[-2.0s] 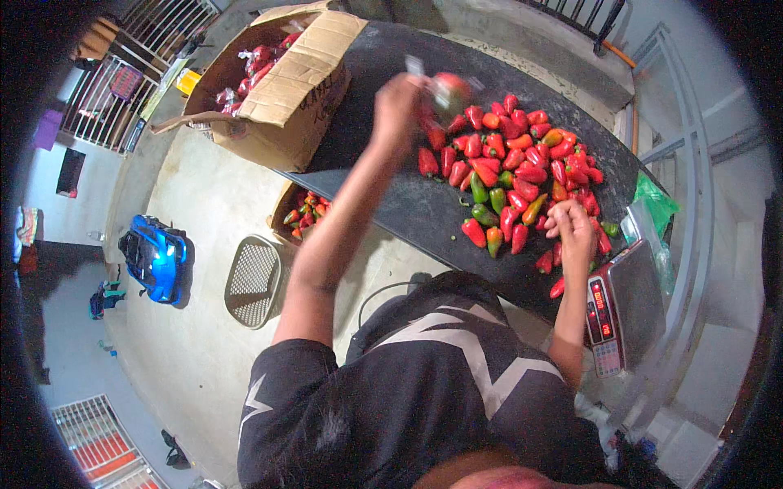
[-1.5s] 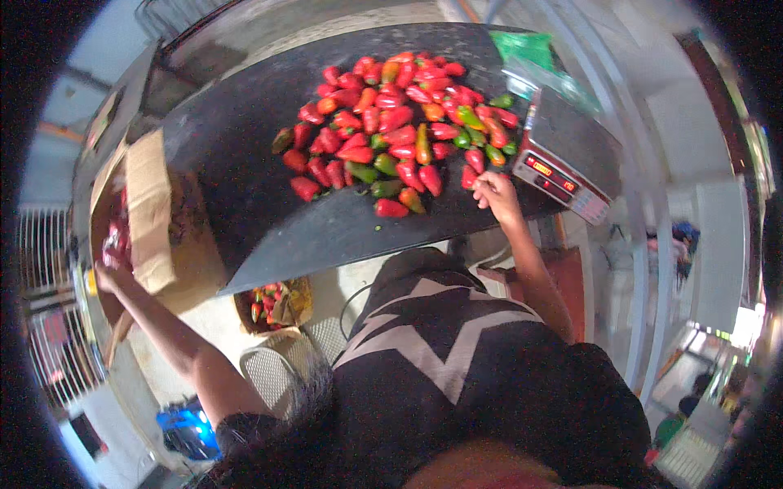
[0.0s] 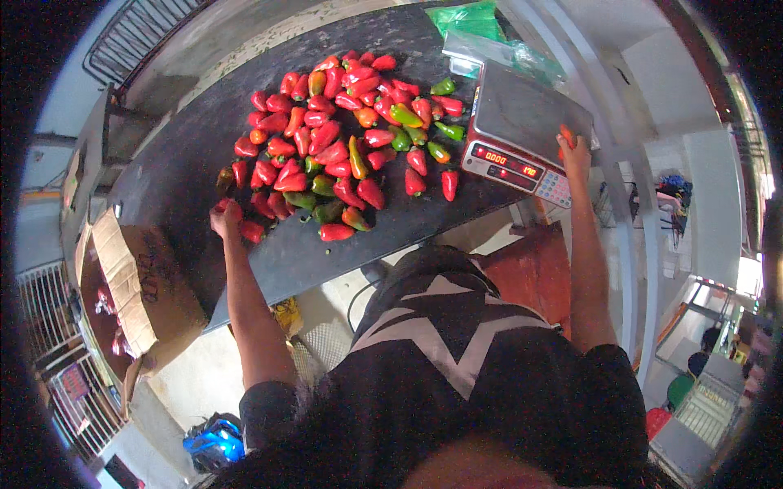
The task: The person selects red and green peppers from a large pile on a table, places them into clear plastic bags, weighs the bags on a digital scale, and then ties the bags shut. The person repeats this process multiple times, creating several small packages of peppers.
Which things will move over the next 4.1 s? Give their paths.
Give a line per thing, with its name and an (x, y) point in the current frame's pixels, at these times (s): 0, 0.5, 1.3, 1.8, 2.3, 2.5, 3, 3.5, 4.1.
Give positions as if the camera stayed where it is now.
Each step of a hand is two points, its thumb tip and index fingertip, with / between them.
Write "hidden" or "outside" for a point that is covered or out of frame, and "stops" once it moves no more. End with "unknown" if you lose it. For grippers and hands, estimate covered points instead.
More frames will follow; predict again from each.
orange-green pepper: (566, 134) (553, 119) (556, 125) stops
orange-red pepper: (221, 209) (441, 128) (520, 120) (532, 119) (532, 119) (532, 119) (529, 106) (434, 144) (420, 144)
left hand: (232, 201)/(220, 206) (435, 131)/(431, 113) (516, 120)/(509, 96) (439, 141)/(434, 126) (356, 236)/(355, 226) (364, 233)/(361, 222) (395, 220)/(390, 212) (295, 178)/(286, 170) (277, 141)/(268, 129)
right hand: (558, 134)/(576, 136) (543, 124)/(557, 112) (552, 125)/(561, 111) (575, 187)/(577, 180) (526, 208)/(525, 203) (535, 169)/(538, 156) (523, 116)/(521, 96) (439, 159)/(424, 142) (414, 140)/(403, 119)

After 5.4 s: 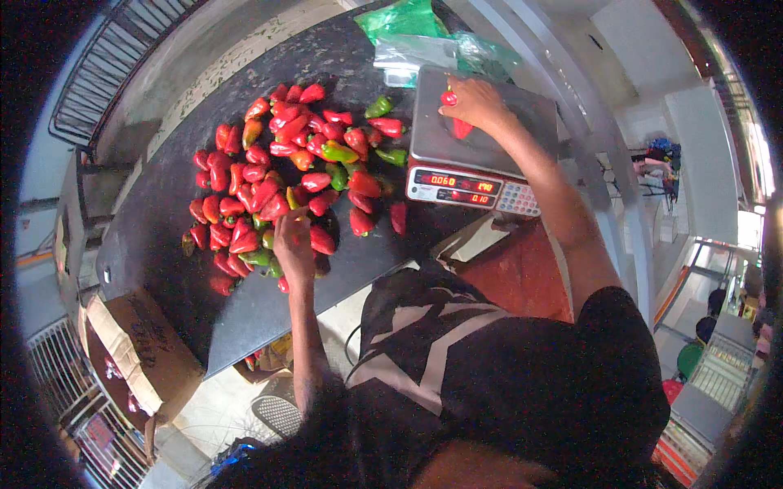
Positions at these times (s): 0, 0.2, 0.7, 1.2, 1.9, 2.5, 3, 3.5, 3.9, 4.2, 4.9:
large red pepper: (458, 116) (472, 126) (486, 118) stops
clear plastic bag: hidden hidden hidden hidden hidden (401, 63) (404, 58) (413, 44) (416, 39) (416, 41) (432, 27)
left hand: (304, 222)/(303, 210) (327, 216)/(326, 202) (323, 252)/(320, 239) (316, 259)/(315, 247) (328, 257)/(325, 246) (329, 265)/(325, 255) (336, 270)/(331, 260) (339, 248)/(335, 237) (333, 247)/(329, 239) (333, 228)/(328, 218) (333, 221)/(330, 210)
right hand: (444, 110)/(453, 88) (452, 118)/(465, 97) (412, 50)/(415, 51) (407, 63)/(407, 60) (415, 68)/(412, 62) (413, 69)/(398, 56) (412, 52)/(408, 41) (417, 24)/(417, 16) (417, 12)/(419, 9) (419, 12)/(422, 9) outside

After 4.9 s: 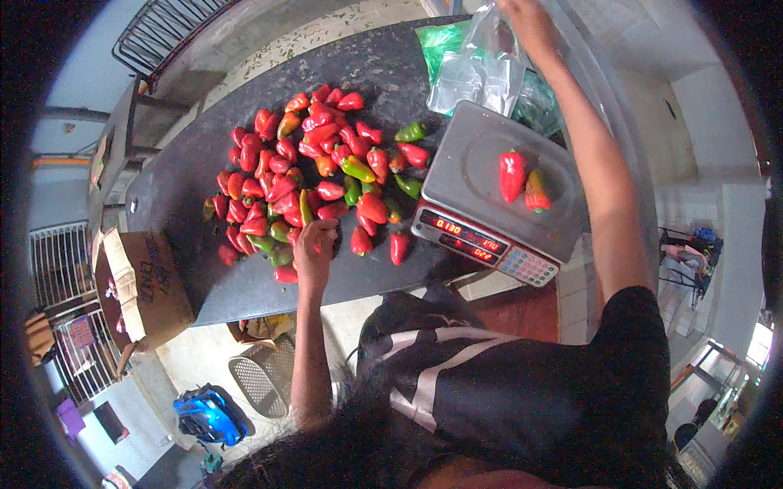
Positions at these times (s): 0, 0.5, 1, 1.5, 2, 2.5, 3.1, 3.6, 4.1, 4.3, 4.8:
clear plastic bag: (486, 59) (496, 60) (420, 93) (336, 186) (276, 237) (261, 260) (289, 239) (226, 254) (269, 309) (261, 282) (252, 280)
clear plastic bag: hidden hidden hidden hidden hidden hidden (339, 187) (394, 117) (475, 83) (406, 100) (406, 100)
left hand: (332, 235)/(332, 223) (341, 213)/(340, 204) (362, 142)/(421, 146) (296, 151)/(292, 139) (238, 220)/(238, 217) (217, 243)/(231, 243) (232, 210)/(253, 209) (169, 262)/(169, 253) (208, 302)/(219, 300) (212, 277)/(223, 284) (210, 265)/(222, 265)
right hand: (508, 3)/(512, 8) (503, 6)/(506, 9) (431, 59)/(425, 60) (410, 206)/(410, 210) (267, 232)/(263, 209) (269, 237)/(273, 226) (304, 195)/(297, 191) (429, 50)/(432, 59) (518, 57)/(530, 62) (532, 62)/(552, 63) (525, 144)/(533, 134)

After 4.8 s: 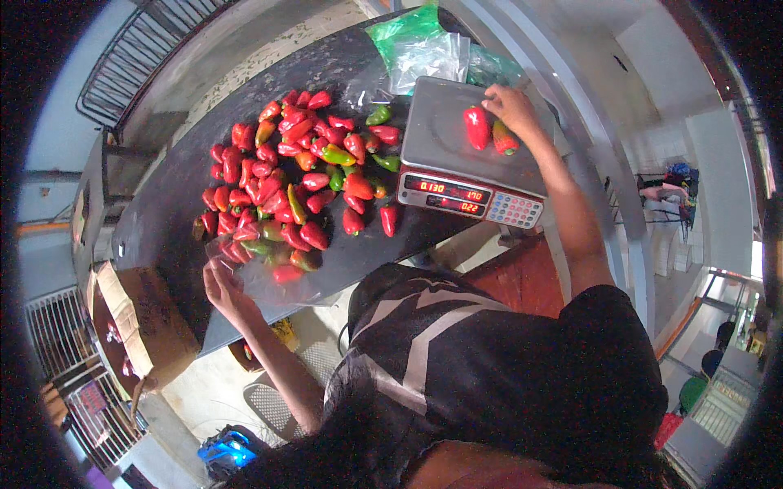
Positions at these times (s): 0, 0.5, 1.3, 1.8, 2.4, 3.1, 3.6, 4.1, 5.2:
orange-green pepper: (504, 137) (503, 136) (309, 169) (323, 166) stops
orange-red pepper: (358, 187) (358, 187) (360, 174) (360, 164) (412, 160) (498, 159) (498, 159) (510, 131) (295, 168)
clear plastic bag: (254, 271) (248, 317) (253, 318) (257, 303) (296, 269) (294, 286) (309, 288) (303, 309) (322, 349)
left hand: (211, 262)/(223, 262) (208, 329)/(219, 324) (215, 320)/(224, 316) (217, 307)/(226, 304) (272, 259)/(279, 265) (265, 278)/(270, 269) (277, 286)/(287, 289) (282, 311)/(284, 310) (301, 330)/(310, 333)
right hand: (483, 103)/(488, 94) (492, 106)/(500, 91) (328, 171)/(324, 145) (365, 167)/(370, 142) (473, 134)/(482, 117) (297, 268)/(302, 267) (329, 235)/(328, 233) (509, 140)/(522, 119) (309, 179)/(294, 164)

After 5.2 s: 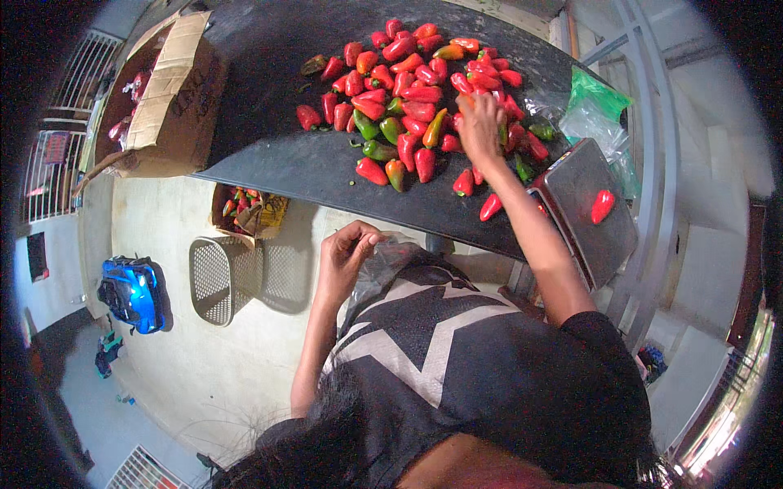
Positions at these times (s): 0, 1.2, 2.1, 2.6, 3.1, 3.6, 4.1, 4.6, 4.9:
orange-red pepper: (466, 104) (484, 91) stops
clear plastic bag: (382, 267) (476, 214) (438, 207) (455, 208) (446, 225) (426, 245) (429, 270) (456, 244) (475, 230)
left hand: (380, 234)/(380, 242) (482, 183)/(478, 186) (432, 169)/(426, 175) (446, 155)/(446, 174) (435, 175)/(429, 184) (409, 250)/(416, 241) (418, 256)/(435, 244) (444, 224)/(452, 221) (441, 175)/(442, 204)
right hand: (460, 121)/(462, 99) (601, 224)/(621, 224) (452, 182)/(450, 189) (474, 181)/(467, 191) (486, 163)/(473, 184) (453, 184)/(450, 196) (481, 213)/(467, 223) (520, 202)/(505, 219) (511, 237)/(497, 229)

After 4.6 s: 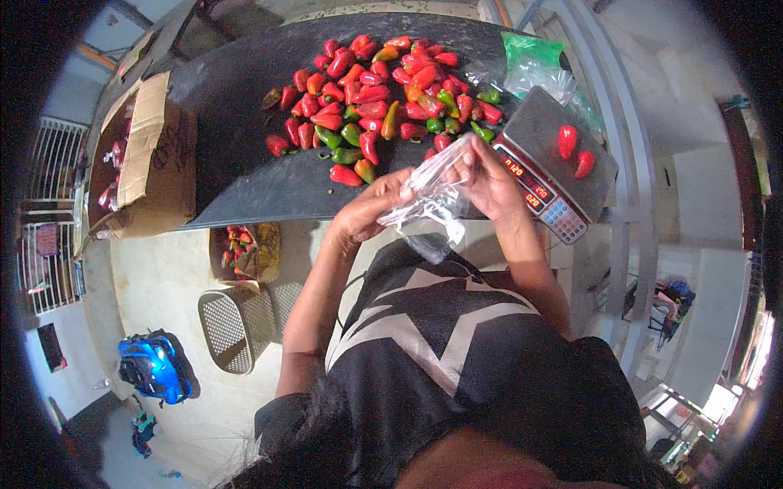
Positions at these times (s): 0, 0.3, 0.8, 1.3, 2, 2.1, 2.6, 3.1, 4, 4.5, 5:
large red pepper: (566, 141) (566, 141) (566, 141) (555, 147) (473, 124) (482, 134) (433, 153) (446, 156) (477, 101) (479, 92) (456, 141)
clear plastic bag: (429, 199) (441, 181) (475, 199) (454, 138) (419, 140) (414, 149) (395, 116) (409, 111) (462, 90) (486, 106) (456, 141)
left hand: (411, 183)/(420, 182) (394, 141)/(404, 165) (446, 186)/(456, 171) (431, 138)/(425, 128) (414, 138)/(404, 132) (404, 140)/(393, 131) (380, 137)/(377, 125) (394, 141)/(405, 103) (449, 135)/(462, 113) (474, 153)/(484, 141) (444, 125)/(453, 110)
right hand: (473, 143)/(465, 163) (477, 178)/(465, 178) (521, 146)/(522, 144) (548, 138)/(554, 124) (504, 130)/(455, 108) (488, 144)/(455, 110) (413, 168)/(441, 124) (453, 171)/(445, 130) (496, 115)/(479, 98) (464, 104)/(483, 87) (420, 143)/(419, 135)

